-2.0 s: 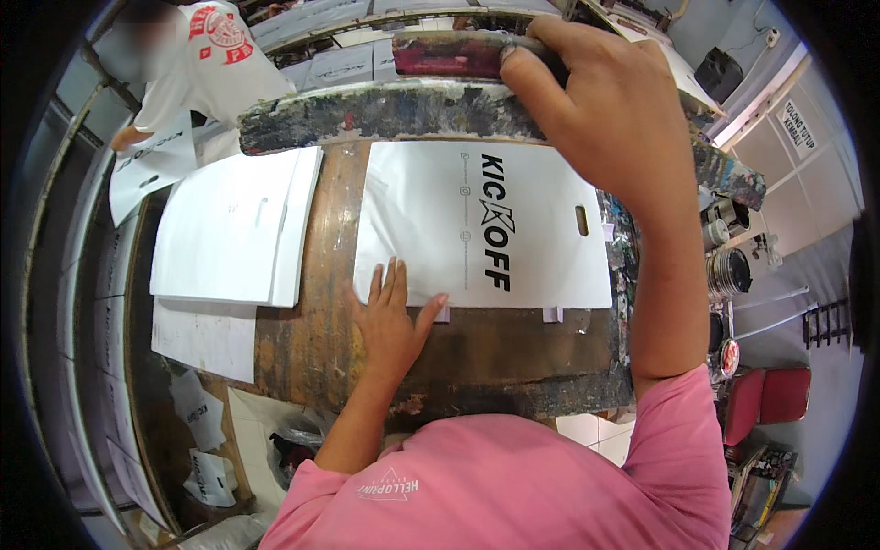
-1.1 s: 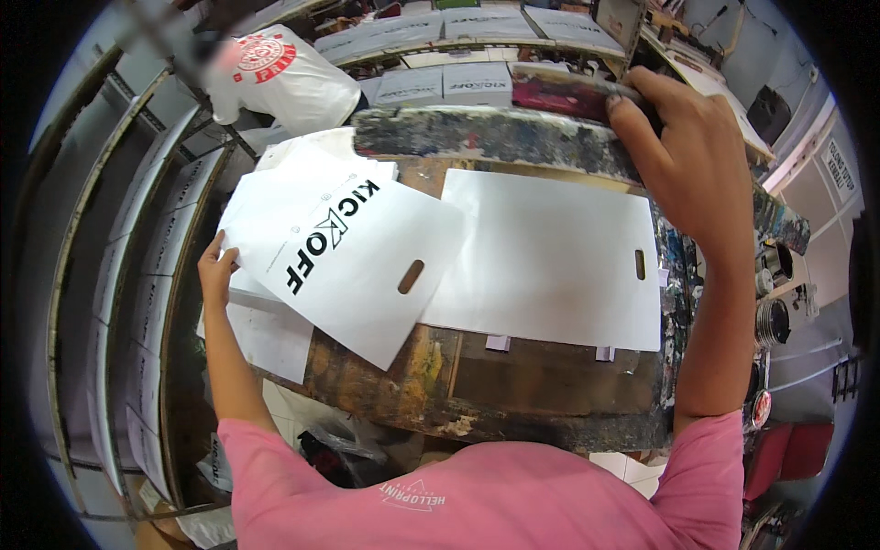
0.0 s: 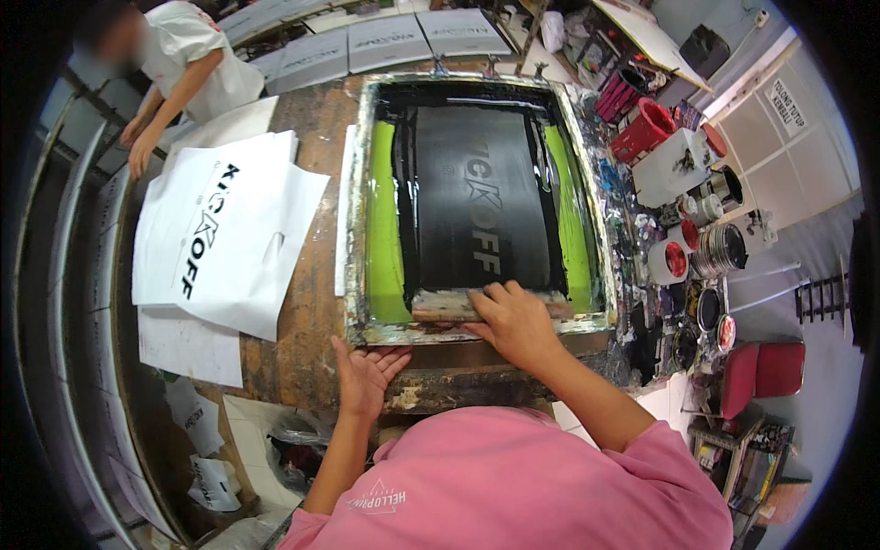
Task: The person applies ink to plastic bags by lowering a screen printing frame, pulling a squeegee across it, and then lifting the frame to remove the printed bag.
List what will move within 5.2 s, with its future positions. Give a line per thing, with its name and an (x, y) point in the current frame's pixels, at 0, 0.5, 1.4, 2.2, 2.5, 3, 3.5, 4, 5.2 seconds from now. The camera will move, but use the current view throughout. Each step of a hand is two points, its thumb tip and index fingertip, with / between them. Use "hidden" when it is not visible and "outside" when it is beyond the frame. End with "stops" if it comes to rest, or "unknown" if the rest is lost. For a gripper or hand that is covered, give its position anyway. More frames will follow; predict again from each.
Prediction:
screen printing frame: (478, 206) (470, 208) (516, 184) (474, 66) (480, 54) (399, 78) (456, 165) (472, 200) (482, 210)
wooden squeegee: (491, 305) (467, 130) (519, 168) (484, 56) (463, 5) (504, 25) (522, 148) (475, 123) (498, 295)
white plastic bag: (456, 191) (456, 191) (456, 191) (479, 200) (440, 198) (268, 241) (236, 243) stops
left hand: (328, 336)/(381, 333) (332, 344)/(376, 339) (281, 331)/(336, 246) (402, 233)/(378, 208) (299, 236)/(279, 210) (168, 273)/(151, 247) (382, 340)/(375, 239) (355, 338)/(398, 329) (345, 328)/(389, 315)
right hand: (470, 322)/(477, 294) (442, 145)/(454, 129) (492, 178)/(530, 155) outside/(571, 35) outside/(573, 40) (528, 20)/(569, 25) (548, 155)/(566, 80) (477, 132)/(466, 115) (472, 306)/(488, 285)

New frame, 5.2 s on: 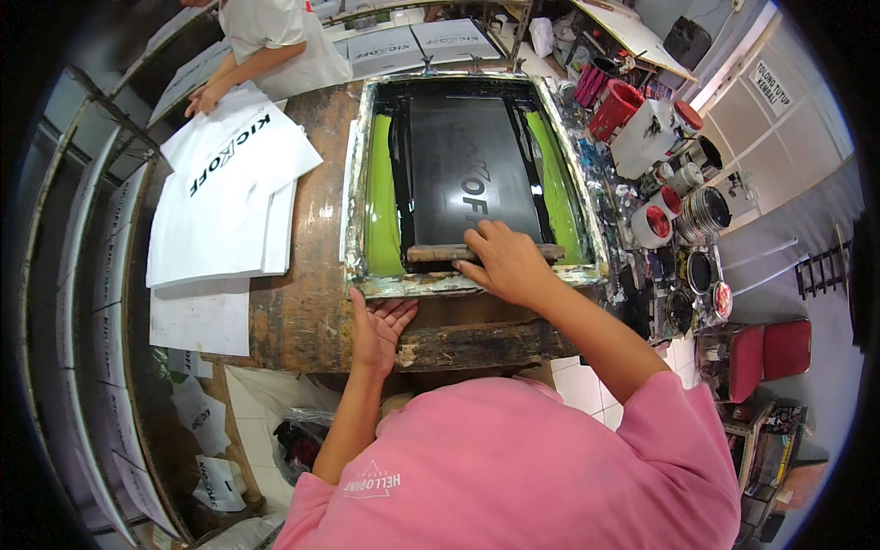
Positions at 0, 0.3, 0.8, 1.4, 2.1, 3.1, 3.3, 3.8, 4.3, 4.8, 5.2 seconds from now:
screen printing frame: (467, 181) (456, 143) (445, 73) (441, 38) (449, 53) (468, 178) (464, 184) (466, 183) (493, 130) (461, 44) (446, 15)
wooden squeegee: (484, 253) (469, 150) (433, 27) outside (449, 13) (471, 200) (461, 145) (466, 188) (467, 116) (402, 3) outside
white plastic bag: (447, 221) (447, 221) (461, 190) (461, 157) (259, 250) (249, 220) (249, 220) (249, 220) (249, 220) hidden hidden
white plastic bag: hidden hidden hidden (477, 230) (477, 230) (477, 230) (477, 230) (477, 230) (477, 230) (469, 184) (470, 143)
left hand: (345, 289)/(387, 283) (341, 270)/(360, 219) (434, 275)/(376, 242) (372, 188)/(369, 170) (172, 235)/(162, 210) (337, 302)/(375, 302) (339, 305)/(374, 308) (344, 303)/(371, 294) (273, 243)/(321, 197) (422, 277)/(371, 242) (392, 177)/(374, 155)
right hand: (461, 264)/(475, 245) (467, 159)/(485, 132) (458, 26)/(478, 5) outside (463, 13)/(491, 5) (451, 218)/(454, 193) (440, 157)/(447, 141) (444, 196)/(462, 187) (445, 118)/(474, 108) (440, 4)/(483, 20) outside

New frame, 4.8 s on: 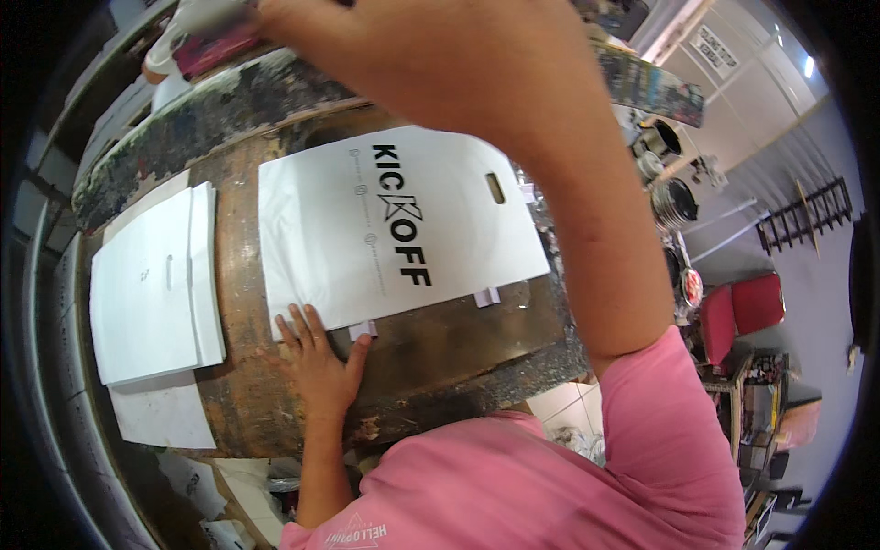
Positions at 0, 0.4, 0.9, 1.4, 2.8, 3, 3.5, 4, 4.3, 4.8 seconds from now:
screen printing frame: (344, 82) (313, 39) (276, 66) (350, 168) (399, 213) (403, 216) (356, 163) (304, 26) (317, 38) (346, 97)
wooden squeegee: (241, 39) (250, 19) outside (348, 158) (429, 308) (431, 311) (348, 119) (286, 35) outside (318, 30)
white plastic bag: (399, 227) (388, 197) (255, 277) (139, 307) (139, 307) (139, 307) (139, 307) hidden hidden hidden
white plastic bag: hidden (348, 348) (348, 348) (348, 348) (348, 348) (348, 348) (348, 348) (365, 221) (341, 224) (210, 285)
left hand: (365, 339)/(304, 308) (304, 250)/(279, 225) (153, 345)/(130, 313) (230, 384)/(241, 282) (291, 370)/(331, 348) (284, 374)/(326, 350) (351, 331)/(301, 299) (324, 267)/(291, 247) (233, 296)/(213, 276) (120, 330)/(111, 314)
right hand: (297, 24)/(380, 31) outside outside (345, 176)/(380, 59) (403, 327)/(412, 300) (406, 336)/(413, 305) (341, 132)/(391, 100) outside outside (313, 30)/(374, 1)

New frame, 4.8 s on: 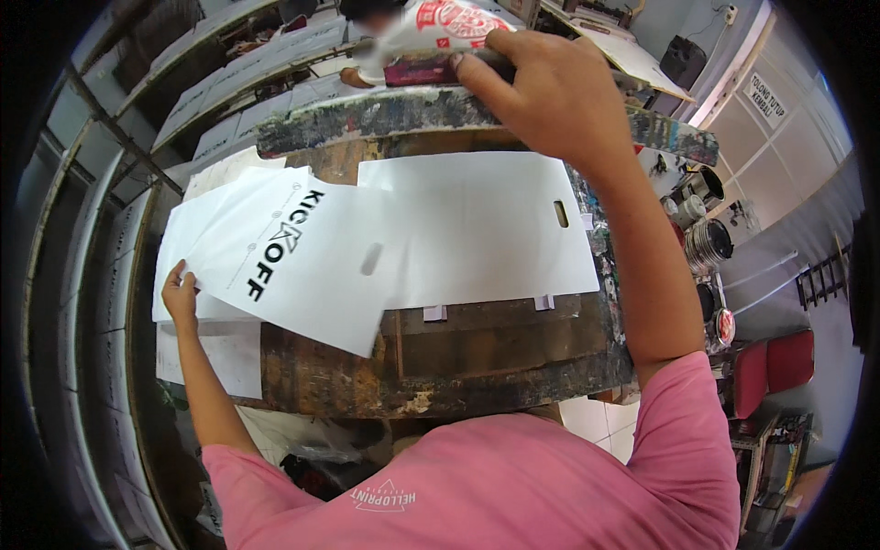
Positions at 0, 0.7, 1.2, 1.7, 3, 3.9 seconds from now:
screen printing frame: (474, 117) (476, 219) (475, 225) (477, 218) (483, 88) (489, 90)
wooden squeegee: (461, 67) (491, 305) (474, 219) (466, 202) (474, 48) (464, 47)
white plastic bag: (289, 258) (264, 252) (264, 252) (264, 252) (264, 252) hidden
white plastic bag: (488, 227) hidden hidden hidden (475, 212) (296, 243)
left hand: (189, 277)/(182, 261) (345, 334)/(395, 332) (360, 364)/(399, 359) (362, 356)/(396, 343) (428, 272)/(397, 249) (242, 241)/(205, 226)
right hand: (463, 69)/(494, 54) (478, 325)/(486, 306) (454, 234)/(457, 212) (447, 210)/(462, 201) (468, 41)/(505, 45) (458, 37)/(491, 34)

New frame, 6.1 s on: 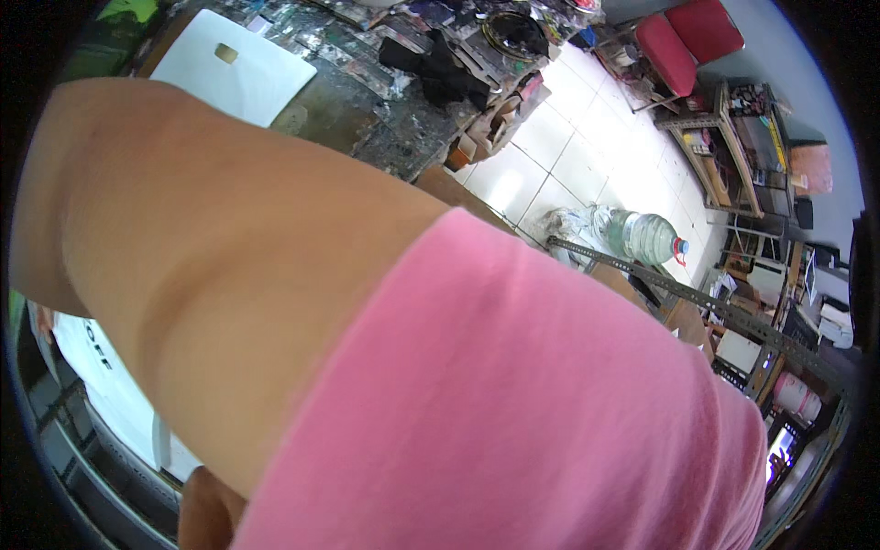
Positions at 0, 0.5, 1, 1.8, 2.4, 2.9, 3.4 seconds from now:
screen printing frame: hidden hidden hidden (152, 162) (185, 148) (171, 150) (150, 161)
wooden squeegee: hidden hidden hidden (189, 178) (130, 113) (208, 184) (212, 207)
left hand: outside/(349, 530) outside/(341, 533) (325, 429)/(348, 395) (180, 367)/(210, 307) (206, 359)/(230, 315) (200, 348)/(216, 304) (188, 348)/(207, 301)

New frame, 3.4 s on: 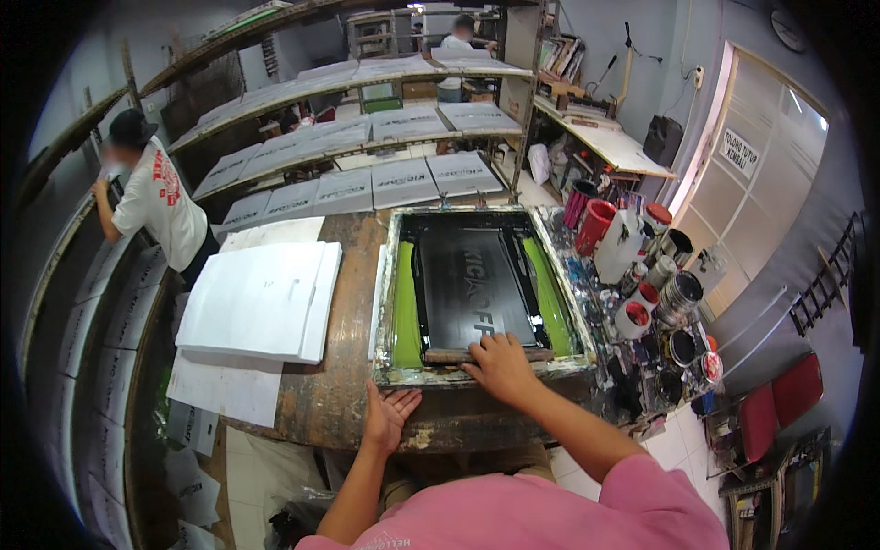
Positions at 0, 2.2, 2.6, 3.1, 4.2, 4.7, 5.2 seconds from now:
screen printing frame: (474, 291) (468, 286) (470, 299) (470, 299) (446, 212) (432, 197) (441, 208)
wooden squeegee: (487, 355) (485, 352) (483, 344) (466, 249) (456, 182) (453, 157) (454, 176)
white plastic bag: hidden hidden hidden hidden (460, 304) (446, 271) (309, 334)
left hand: (365, 380)/(397, 380) (358, 371)/(408, 373) (366, 398)/(409, 406) (367, 397)/(405, 401) (440, 380)/(398, 351) (389, 307)/(377, 290) (226, 336)/(211, 322)
right hand: (464, 368)/(474, 350) (474, 368)/(485, 351) (468, 359)/(467, 335) (446, 261)/(458, 253) (458, 182)/(488, 181) (460, 152)/(480, 150) (462, 174)/(482, 160)

